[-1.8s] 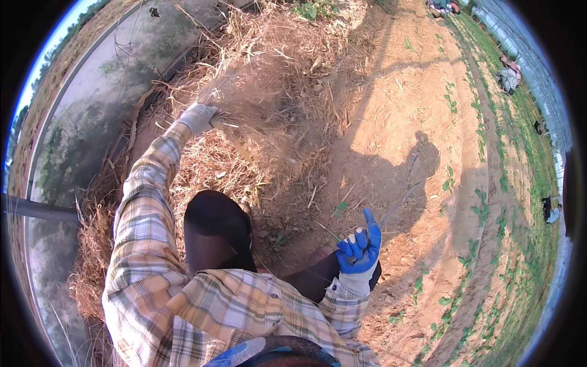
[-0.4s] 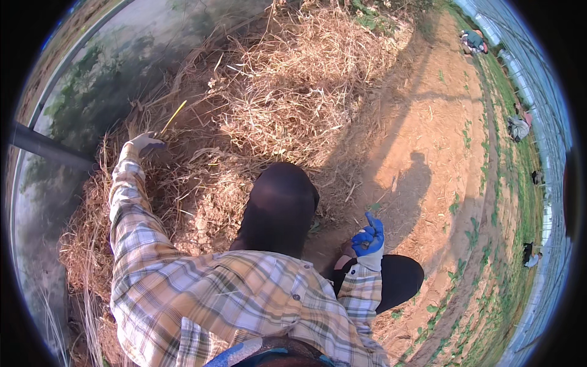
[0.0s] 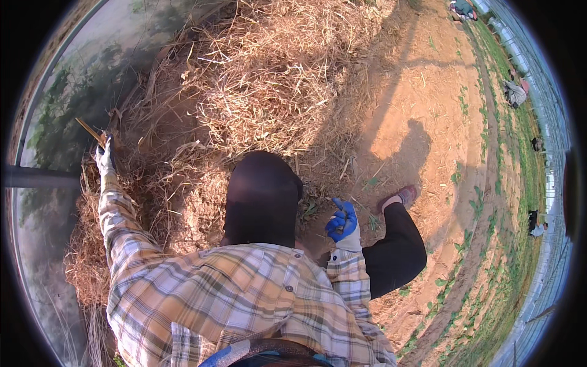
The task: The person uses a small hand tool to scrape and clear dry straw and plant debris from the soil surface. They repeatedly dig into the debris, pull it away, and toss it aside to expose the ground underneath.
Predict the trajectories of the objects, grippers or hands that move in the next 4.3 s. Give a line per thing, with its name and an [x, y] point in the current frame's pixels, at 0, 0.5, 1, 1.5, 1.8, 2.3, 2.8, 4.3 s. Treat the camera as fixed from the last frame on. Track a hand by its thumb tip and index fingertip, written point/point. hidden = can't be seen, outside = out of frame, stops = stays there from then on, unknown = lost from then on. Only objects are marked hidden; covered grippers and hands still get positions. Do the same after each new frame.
small metal hand hoe: [328, 196] [346, 188] [355, 187] [360, 160] [358, 150] [331, 177] [357, 164] [342, 148]
bundle of dry straw: [261, 96] [261, 96] [261, 96] [261, 96] [261, 96] [289, 102] [275, 97] [279, 98]
left hand: [112, 140]/[111, 139] [95, 146]/[96, 153] [304, 118]/[305, 106] [335, 158]/[347, 144] [329, 144]/[333, 134] [320, 146]/[322, 145] [281, 131]/[281, 126] [306, 132]/[309, 128]
right hand: [347, 204]/[336, 198] [333, 199]/[329, 201] [339, 202]/[335, 202] [343, 180]/[341, 180] [344, 170]/[341, 169] [320, 205]/[323, 209] [340, 186]/[338, 187] [331, 174]/[331, 178]

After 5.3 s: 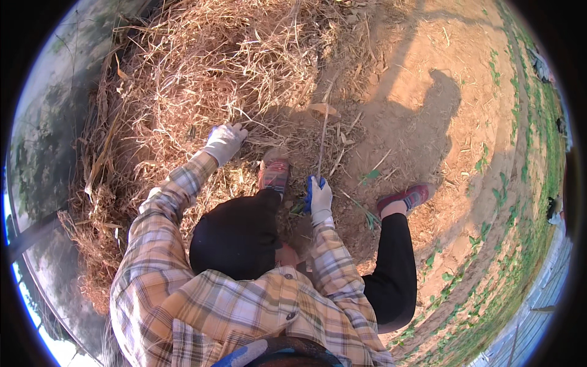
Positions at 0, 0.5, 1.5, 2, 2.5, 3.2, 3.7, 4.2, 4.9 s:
small metal hand hoe: [323, 139] [302, 159] [326, 159] [301, 161] [290, 174] [312, 174] [317, 170] [320, 163] [327, 162]
bundle of dry straw: [225, 87] [234, 88] [212, 92] [206, 117] [215, 127] [127, 123] [83, 164] [103, 160] [103, 160]
left hand: [237, 142]/[242, 134] [275, 153]/[290, 120] [209, 137]/[212, 133] [249, 185]/[247, 150] [246, 161]/[251, 153] [99, 173]/[96, 161] [90, 213]/[80, 213] [78, 179]/[77, 178] [87, 98]/[84, 73]
right hand: [312, 177]/[313, 184] [297, 189]/[303, 191] [314, 187]/[311, 195] [297, 198]/[301, 200] [300, 221]/[309, 219] [307, 209]/[308, 214] [312, 204]/[311, 210] [312, 196]/[311, 205] [312, 190]/[310, 194]

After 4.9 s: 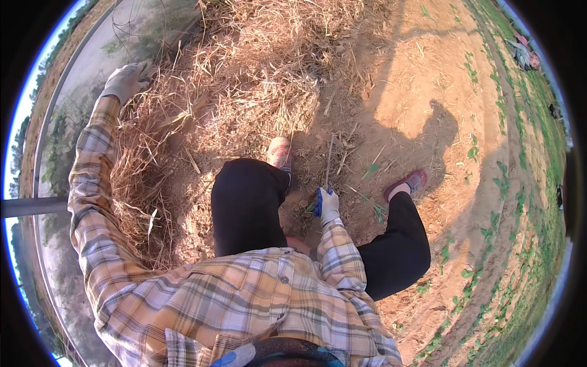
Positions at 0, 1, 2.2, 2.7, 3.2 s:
small metal hand hoe: [329, 161] [331, 98] [315, 123] [310, 150] [331, 141]
tangle of dry straw: [271, 78] [290, 82] [285, 83] [269, 91] [182, 87]
left hand: [142, 86]/[140, 69] [302, 103]/[301, 103] [299, 103]/[299, 104] [281, 114]/[282, 109] [170, 111]/[167, 105]
right hand: [319, 186]/[318, 191] [328, 123]/[333, 126] [310, 147]/[311, 151] [305, 177]/[307, 182] [324, 169]/[321, 172]

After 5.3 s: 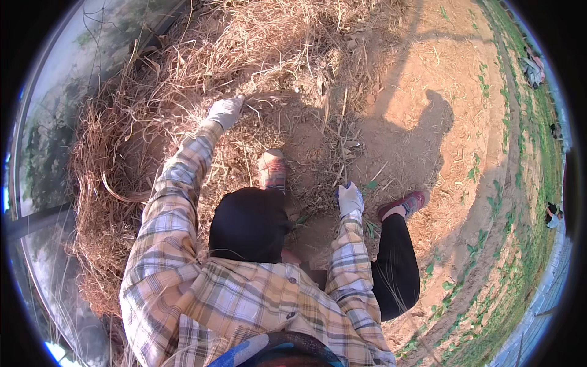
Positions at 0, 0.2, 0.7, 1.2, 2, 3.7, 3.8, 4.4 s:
small metal hand hoe: [345, 158] [347, 160] [345, 157] [350, 164] [354, 166] [342, 163] [341, 162] [359, 172]
tangle of dry straw: [216, 78] [134, 115] [114, 123] [114, 123] [113, 150] [102, 152] [101, 153] [118, 114]
left hand: [234, 107]/[235, 102] [140, 150]/[140, 140] [162, 145]/[153, 134] [226, 97]/[203, 85] [128, 187]/[122, 184] [143, 162]/[132, 149] [139, 175]/[125, 162] [223, 146]/[217, 124]
right hand: [339, 184]/[346, 186] [343, 185]/[350, 186] [342, 183]/[346, 185] [351, 190]/[352, 194] [351, 190]/[353, 194] [338, 188]/[339, 192] [338, 185]/[338, 189] [350, 192]/[346, 192]

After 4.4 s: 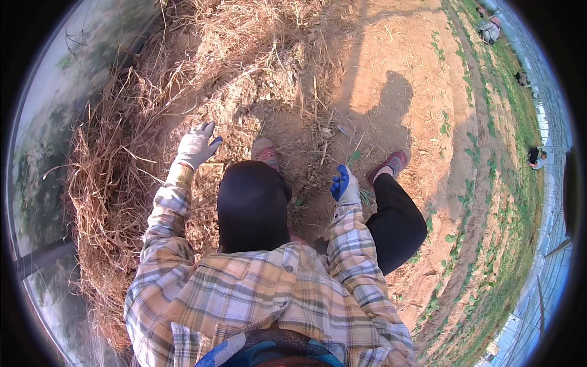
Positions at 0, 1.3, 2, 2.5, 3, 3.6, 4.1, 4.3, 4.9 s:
small metal hand hoe: [347, 147] [419, 142] [428, 126] [432, 133] [417, 130] [414, 133] [416, 121] [414, 117] [392, 99]
small handful of straw scraps: hidden hidden [324, 123] [250, 72] hidden hidden hidden hidden hidden
left hand: [221, 142]/[211, 123] [294, 118]/[295, 101] [322, 137]/[324, 131] [232, 82]/[234, 78] [217, 111]/[208, 92] [303, 177]/[306, 157] [297, 150]/[300, 132] [292, 169]/[295, 156] [297, 145]/[296, 138]
right hand: [343, 166]/[339, 167] [428, 158]/[416, 141] [425, 155]/[410, 139] [423, 156]/[412, 139] [412, 147]/[400, 133] [417, 151]/[404, 135] [413, 149]/[397, 133] [413, 147]/[396, 132] [395, 117]/[380, 112]

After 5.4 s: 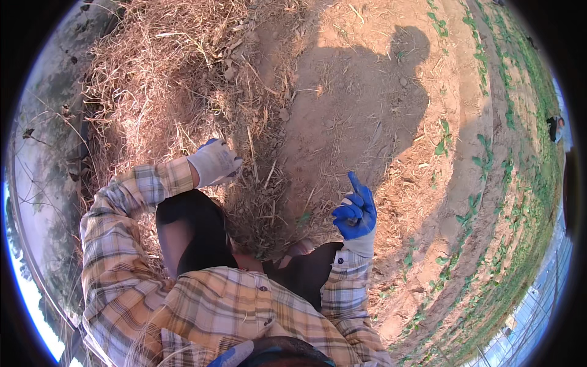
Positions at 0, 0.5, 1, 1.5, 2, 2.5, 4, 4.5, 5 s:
small metal hand hoe: [370, 154] [342, 141] [305, 166] [274, 173] [255, 178] [261, 172] [246, 88] [260, 75] [312, 97]
left hand: [230, 178]/[235, 162] [250, 217]/[256, 199] [229, 246]/[235, 225] [222, 242]/[224, 221] [180, 193]/[185, 167] [223, 145]/[224, 126] [206, 106]/[217, 89] [202, 103]/[214, 86] [214, 106]/[215, 85]
right hand: [363, 190]/[353, 173] [354, 169]/[339, 155] [306, 188]/[295, 179] [241, 212]/[236, 211] [247, 194]/[251, 199] [251, 196]/[251, 199] [265, 124]/[273, 110] [264, 115]/[276, 103] [301, 127]/[311, 123]

